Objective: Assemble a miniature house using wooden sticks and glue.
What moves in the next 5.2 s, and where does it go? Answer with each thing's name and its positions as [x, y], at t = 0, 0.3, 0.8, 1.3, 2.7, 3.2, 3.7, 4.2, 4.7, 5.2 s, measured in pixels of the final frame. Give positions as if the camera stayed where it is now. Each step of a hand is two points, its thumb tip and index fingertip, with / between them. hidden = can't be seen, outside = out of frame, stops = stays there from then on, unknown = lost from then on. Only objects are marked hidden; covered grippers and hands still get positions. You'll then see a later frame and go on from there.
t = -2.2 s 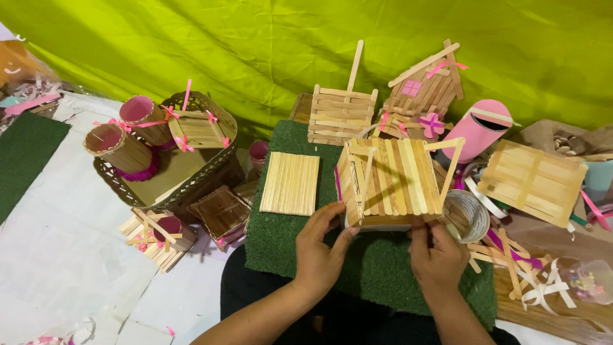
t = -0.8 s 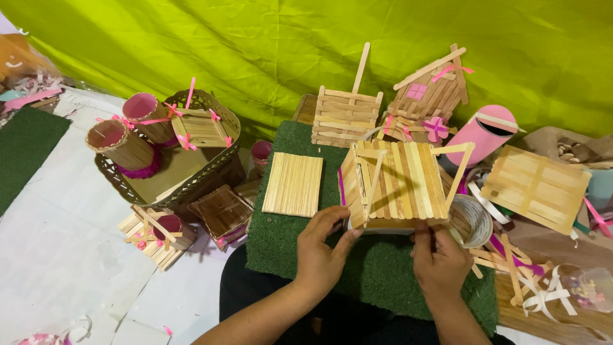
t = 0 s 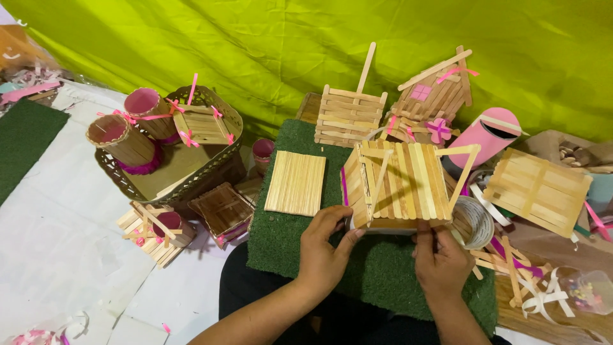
left hand: [359, 231]/[352, 212] [360, 229]/[350, 208] [358, 230]/[351, 220] [359, 229]/[352, 221] [344, 217]/[352, 213] [347, 209]/[347, 209] [350, 210]/[343, 208] [346, 214]/[340, 212] [372, 238]/[345, 193] [359, 234]/[341, 199]
right hand: [421, 225]/[417, 242] [420, 227]/[417, 235] [421, 225]/[416, 239] [421, 225]/[416, 240] [421, 224]/[418, 245] [421, 223]/[416, 241] [419, 223]/[414, 240] [418, 222]/[413, 240] [424, 224]/[418, 241] [426, 236]/[420, 245]

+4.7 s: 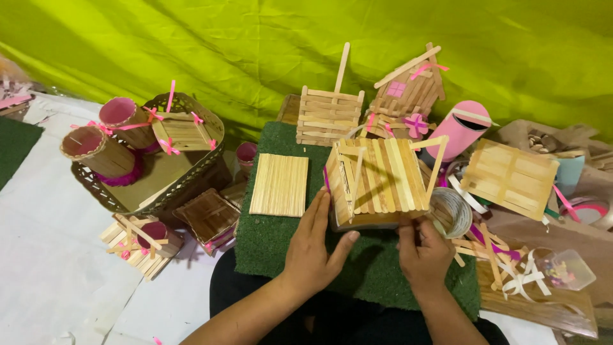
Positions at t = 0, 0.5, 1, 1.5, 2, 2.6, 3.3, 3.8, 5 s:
popsicle-stick house with triangular roof frames: [377, 182] [369, 191] [361, 191] [367, 193] [369, 199] stops
left hand: [354, 237]/[327, 194] [343, 233]/[323, 200] [311, 202]/[309, 222] [332, 180]/[327, 194] [326, 203]/[313, 175] [364, 258]/[346, 251] [367, 248]/[351, 258] [361, 249]/[343, 262] [364, 251]/[351, 259]
right hand: [405, 221]/[401, 237] [407, 232]/[403, 241] [383, 263]/[395, 245] [402, 252]/[406, 234] [397, 249]/[401, 235] [375, 260]/[378, 255] stops

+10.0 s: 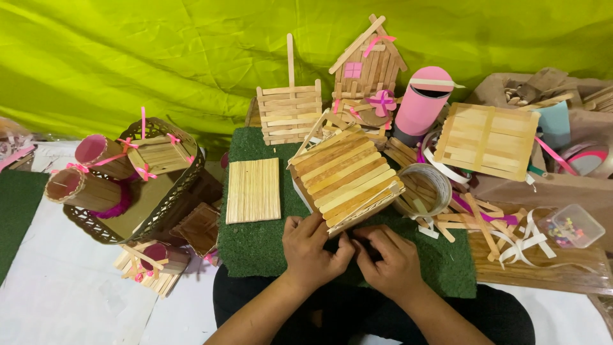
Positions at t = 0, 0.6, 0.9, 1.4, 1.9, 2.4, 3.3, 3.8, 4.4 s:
left hand: [341, 232]/[332, 237] [341, 235]/[329, 237] [340, 234]/[335, 230] [339, 231]/[339, 229] [338, 231]/[340, 228] [339, 231]/[341, 229] [293, 172]/[293, 166] [304, 210]/[296, 201] [300, 239]/[292, 227]
right hand: [358, 240]/[357, 237] [357, 238]/[358, 236] [358, 237]/[362, 247] [353, 232]/[362, 243] [353, 242]/[365, 248] [336, 252]/[357, 254] [367, 228]/[374, 213] [383, 203]/[368, 187] [379, 215]/[376, 209]

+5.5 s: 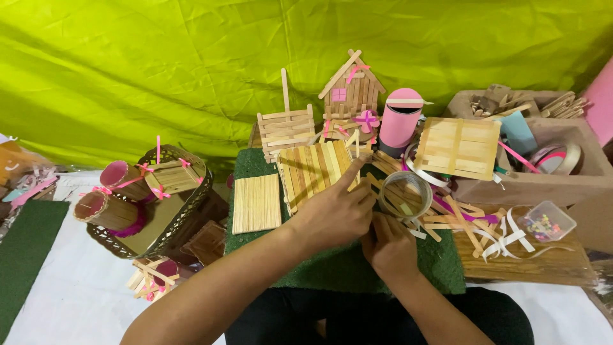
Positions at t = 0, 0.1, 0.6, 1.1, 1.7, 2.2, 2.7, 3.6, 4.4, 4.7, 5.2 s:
left hand: [359, 206]/[362, 208] [355, 204]/[360, 206] [352, 198]/[360, 199] [353, 201]/[359, 202] [353, 205]/[353, 206] [355, 204]/[357, 207] [357, 208]/[357, 210] [354, 218]/[370, 212] [320, 245]/[300, 254] [309, 249]/[310, 255] [309, 246]/[299, 252]
right hand: [367, 220]/[367, 224] [367, 220]/[367, 221] [363, 209]/[364, 208] [368, 222]/[372, 225] [360, 236]/[357, 236] [343, 243]/[346, 247] [321, 254]/[326, 259] [290, 267]/[295, 275] [297, 275]/[299, 273] [306, 275]/[307, 276] [346, 212]/[364, 197]

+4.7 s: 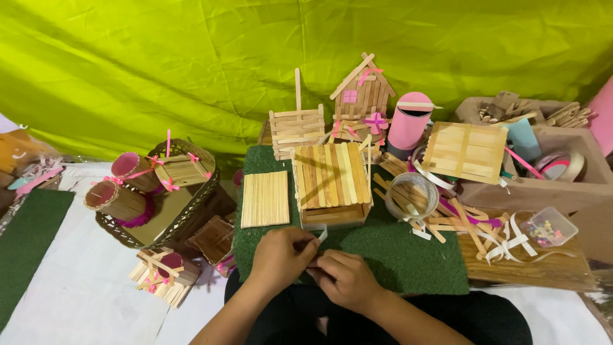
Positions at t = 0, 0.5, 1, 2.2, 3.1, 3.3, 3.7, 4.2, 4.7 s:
white tape backing strip: [322, 236] [318, 235] [316, 233] [300, 232] [303, 236] [302, 237] [305, 237] [303, 233] [299, 229]
left hand: [316, 242]/[316, 249] [316, 240]/[306, 246] [310, 245]/[299, 259] [282, 231]/[278, 242] [290, 225]/[298, 217] [318, 237]/[303, 224] [314, 238]/[314, 234] [304, 234]/[302, 239] [299, 230]/[293, 234]
right hand: [312, 268]/[313, 268] [353, 208]/[371, 194] [361, 201]/[367, 209] [362, 197]/[373, 218] [357, 179]/[368, 204] [357, 182]/[368, 199] [360, 184]/[376, 205] [366, 187]/[371, 203] [361, 186]/[369, 201]

